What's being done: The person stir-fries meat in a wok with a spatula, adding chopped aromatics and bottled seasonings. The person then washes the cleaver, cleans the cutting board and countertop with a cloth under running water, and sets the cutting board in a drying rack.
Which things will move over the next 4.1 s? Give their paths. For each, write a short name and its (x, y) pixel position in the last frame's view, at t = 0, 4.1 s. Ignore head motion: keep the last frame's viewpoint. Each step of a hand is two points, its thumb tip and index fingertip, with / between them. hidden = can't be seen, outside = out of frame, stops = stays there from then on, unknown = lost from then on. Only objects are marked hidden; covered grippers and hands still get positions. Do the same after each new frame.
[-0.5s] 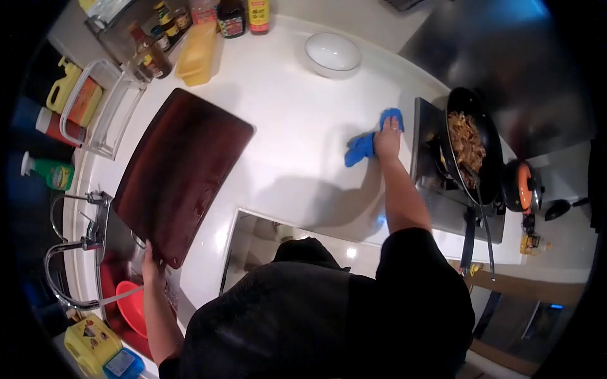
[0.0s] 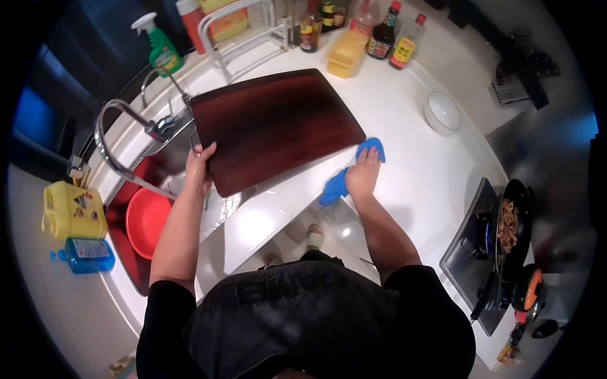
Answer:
dark red-brown cutting board: (273, 125) (236, 18)
blue cleaning cloth: (351, 172) (347, 155)
left hand: (213, 143)/(210, 141) (202, 19)/outside
right hand: (358, 167)/(369, 150) (342, 108)/(342, 87)

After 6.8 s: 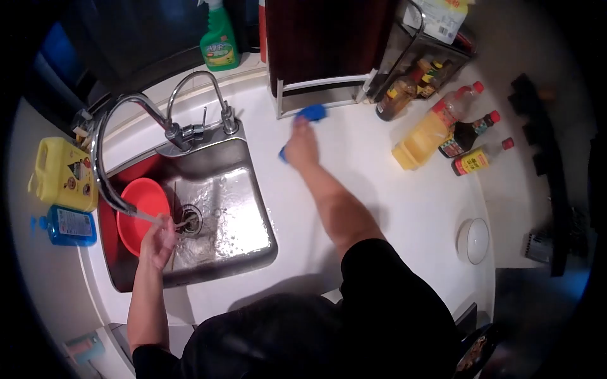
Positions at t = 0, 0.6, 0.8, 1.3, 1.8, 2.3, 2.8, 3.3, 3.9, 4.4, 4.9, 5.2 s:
blue cleaning cloth: (303, 127) (165, 245) (169, 246) (184, 230) (184, 232) (197, 148) (201, 152) (168, 229) (192, 150) (202, 154) (166, 231) (186, 246)
left hand: (158, 219)/(163, 215) (163, 217)/(178, 221) (162, 209)/(177, 212) (169, 207)/(184, 207) (167, 216)/(173, 215) (194, 219)/(199, 216) (188, 219)/(193, 217) (177, 204)/(193, 210) (196, 222)/(200, 222) (196, 214)/(201, 214) (173, 206)/(187, 206) (181, 219)/(189, 216)
right hand: (295, 137)/(299, 121) (159, 223)/(156, 217) (154, 220)/(162, 218) (158, 230)/(164, 221) (184, 206)/(188, 206) (200, 161)/(198, 144) (207, 153)/(209, 152) (166, 228)/(170, 219) (198, 164)/(198, 145) (216, 147)/(216, 137) (163, 222)/(164, 220) (179, 209)/(186, 206)

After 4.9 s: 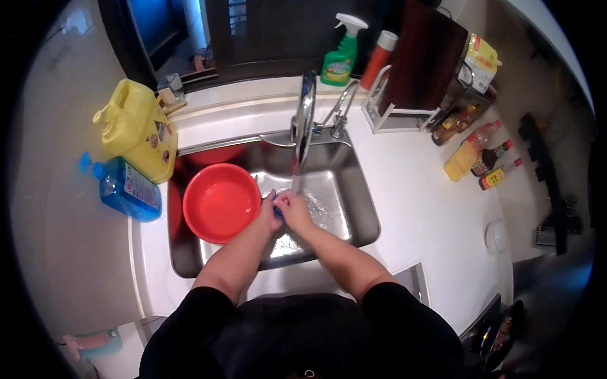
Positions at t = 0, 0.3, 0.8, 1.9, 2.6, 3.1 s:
blue cleaning cloth: (279, 209) (296, 226) (287, 211) (336, 233) (323, 236) hidden
left hand: (274, 191)/(289, 193) (286, 203)/(293, 202) (279, 207)/(281, 201) (293, 180)/(296, 167) (281, 204)/(283, 211) (290, 198)/(299, 195)
right hand: (280, 200)/(279, 198) (290, 192)/(294, 191) (284, 197)/(283, 201) (313, 259)/(316, 260) (320, 228)/(320, 226) (285, 198)/(291, 202)

